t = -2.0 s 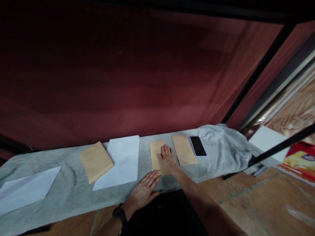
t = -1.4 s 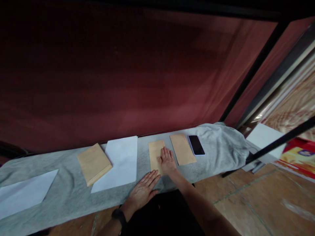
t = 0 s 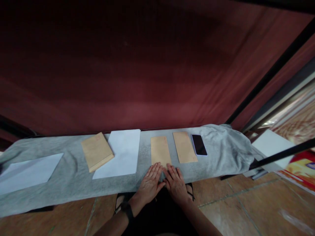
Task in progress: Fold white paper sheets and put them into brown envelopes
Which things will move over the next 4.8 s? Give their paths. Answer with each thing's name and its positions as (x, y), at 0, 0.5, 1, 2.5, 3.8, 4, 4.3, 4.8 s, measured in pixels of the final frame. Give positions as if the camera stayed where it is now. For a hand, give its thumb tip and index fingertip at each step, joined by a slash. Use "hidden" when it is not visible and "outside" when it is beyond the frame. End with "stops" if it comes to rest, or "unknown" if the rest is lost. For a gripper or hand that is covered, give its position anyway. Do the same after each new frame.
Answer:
left hand: (164, 184)/(163, 168) (165, 160)/(165, 150) (170, 150)/(167, 141) (169, 156)/(169, 148) (160, 191)/(162, 173) stops

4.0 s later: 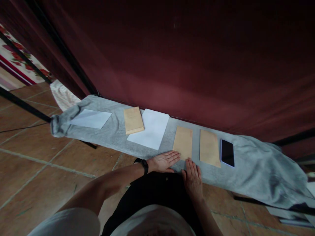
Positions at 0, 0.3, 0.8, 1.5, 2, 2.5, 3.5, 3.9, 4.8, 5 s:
left hand: (174, 173)/(180, 159) (173, 172)/(179, 159) (173, 172)/(179, 159) (173, 170)/(179, 158) (173, 169)/(180, 158) (173, 168)/(180, 159) (180, 166)/(182, 155) (187, 163)/(189, 150) (174, 157)/(180, 154) (177, 160)/(183, 155)
right hand: (184, 172)/(186, 161) (185, 171)/(185, 161) (188, 170)/(188, 160) (185, 166)/(186, 157) (184, 148)/(186, 141) (184, 138)/(188, 133) (182, 167)/(185, 157) (182, 168)/(184, 158) (188, 166)/(186, 157) (188, 166)/(186, 156)

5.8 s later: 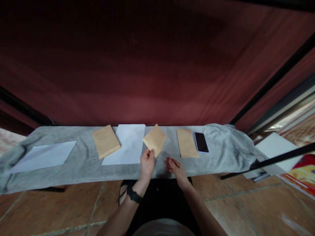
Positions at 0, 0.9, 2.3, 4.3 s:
brown envelope: (155, 140) (162, 151) (163, 148) (175, 136)
left hand: (154, 150)/(156, 151) (155, 162)/(152, 163) (170, 155)/(173, 148) (181, 155)/(179, 149)
right hand: (170, 160)/(166, 160) (165, 165)/(166, 167) (172, 166)/(171, 159) (180, 154)/(177, 156)

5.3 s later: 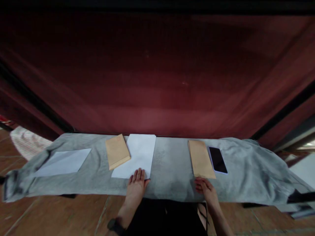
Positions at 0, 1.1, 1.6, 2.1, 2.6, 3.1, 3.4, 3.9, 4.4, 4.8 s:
white paper sheet: (138, 156) (160, 165) (174, 165) (171, 163) stops
left hand: (146, 180)/(144, 172) (176, 189)/(179, 184) (167, 193)/(168, 180) (166, 187)/(165, 174) (170, 180)/(172, 168) (165, 178)/(161, 166) (162, 178)/(157, 167) (169, 174)/(171, 162) (167, 170)/(163, 160) (164, 168)/(159, 158)
right hand: (199, 180)/(198, 181) (180, 176)/(177, 177) (187, 178)/(187, 180) (187, 176)/(188, 168) (171, 178)/(171, 167) (177, 180)/(181, 167) (179, 181)/(184, 169) (173, 172)/(173, 163) (175, 170)/(179, 160) (178, 169)/(184, 160)

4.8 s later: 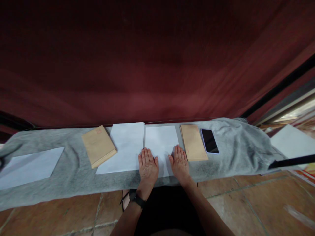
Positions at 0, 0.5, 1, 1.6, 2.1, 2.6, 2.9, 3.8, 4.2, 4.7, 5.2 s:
left hand: (155, 158)/(148, 149) (161, 149)/(161, 140) (156, 146)/(152, 138) (155, 145)/(150, 137) (156, 144)/(151, 137) (160, 140)/(160, 133) (159, 137)/(158, 130) (154, 136)/(149, 130) (153, 136)/(149, 130) (152, 137)/(149, 131) (156, 155)/(156, 147)
right hand: (170, 157)/(176, 147) (164, 147)/(164, 140) (167, 145)/(171, 136) (169, 144)/(174, 135) (169, 142)/(173, 135) (163, 138)/(162, 133) (163, 136)/(163, 130) (168, 134)/(173, 128) (169, 135)/(174, 129) (170, 135)/(174, 129) (172, 140)/(172, 133)

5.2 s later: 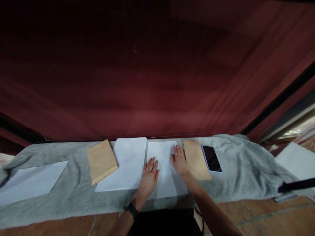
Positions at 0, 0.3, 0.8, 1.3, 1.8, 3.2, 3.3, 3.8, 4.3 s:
white paper sheet: (165, 168) (165, 168) (165, 168) (165, 167) (165, 166) (164, 176) stops
left hand: (157, 172)/(157, 162) (158, 198)/(163, 184) (156, 199)/(163, 185) (152, 195)/(159, 185) (152, 190)/(156, 187) (147, 183)/(145, 170) (146, 183)/(146, 170) (148, 185)/(151, 175) (162, 199)/(165, 182)
right hand: (174, 156)/(174, 148) (175, 174)/(172, 165) (179, 170)/(176, 164) (183, 162)/(182, 155) (188, 170)/(182, 161) (184, 184)/(184, 172) (184, 184)/(183, 172) (184, 185)/(181, 174) (166, 198)/(165, 182)

